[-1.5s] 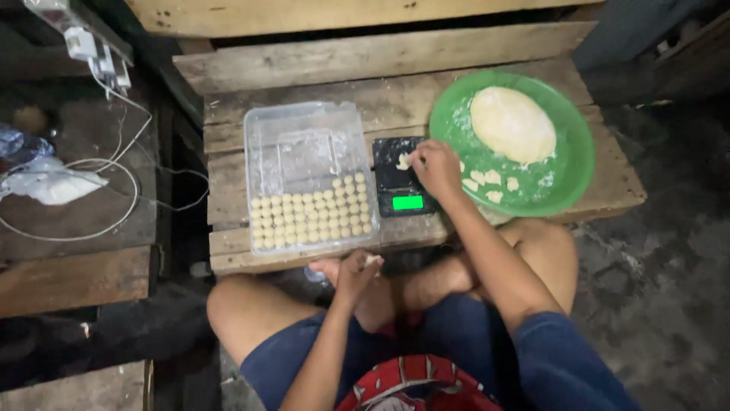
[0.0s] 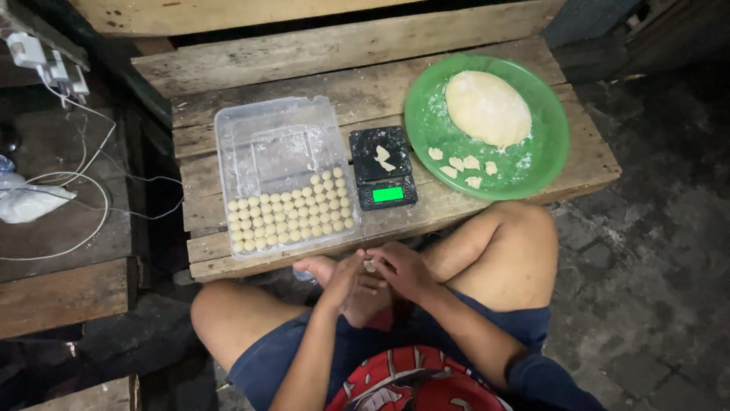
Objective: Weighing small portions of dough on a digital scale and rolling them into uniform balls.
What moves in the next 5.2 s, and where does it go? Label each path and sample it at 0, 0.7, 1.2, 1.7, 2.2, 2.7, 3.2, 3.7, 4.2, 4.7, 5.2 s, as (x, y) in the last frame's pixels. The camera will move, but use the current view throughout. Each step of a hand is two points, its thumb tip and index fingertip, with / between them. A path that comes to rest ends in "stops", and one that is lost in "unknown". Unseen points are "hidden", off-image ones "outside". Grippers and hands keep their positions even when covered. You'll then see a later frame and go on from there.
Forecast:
small dough piece: (370, 266) (373, 262) (373, 260) (374, 262) (374, 260) (375, 264) (377, 268) (380, 267) (400, 174) hidden hidden
left hand: (363, 249)/(375, 258) (372, 260)/(377, 263) (374, 262)/(377, 263) (375, 269)/(375, 261) (375, 267)/(377, 262) (380, 266)/(383, 270) (376, 261)/(382, 264) (377, 263)/(380, 261) (374, 261)/(376, 261) (375, 263)/(379, 262) (375, 261)/(367, 242)
right hand: (374, 262)/(369, 252) (379, 263)/(376, 259) (398, 245)/(394, 250) (391, 157)/(397, 151) (399, 149)/(391, 147) (388, 279)/(375, 254) (381, 269)/(382, 268) (385, 265)/(386, 267) (403, 168)/(401, 170) (389, 160)/(392, 163) (400, 187)/(399, 188)

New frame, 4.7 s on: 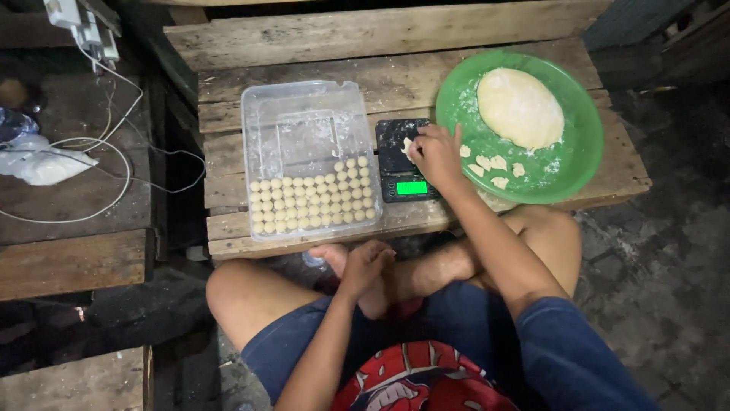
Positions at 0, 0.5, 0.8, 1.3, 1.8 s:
left hand: (390, 254)/(393, 254) (391, 252)/(383, 232) (389, 257)/(386, 234) (387, 257)/(389, 246) (387, 255)/(386, 252)
right hand: (412, 150)/(414, 154) (424, 179)/(423, 180) (393, 275)/(391, 255) (393, 260)/(393, 254) (393, 259)/(397, 257)

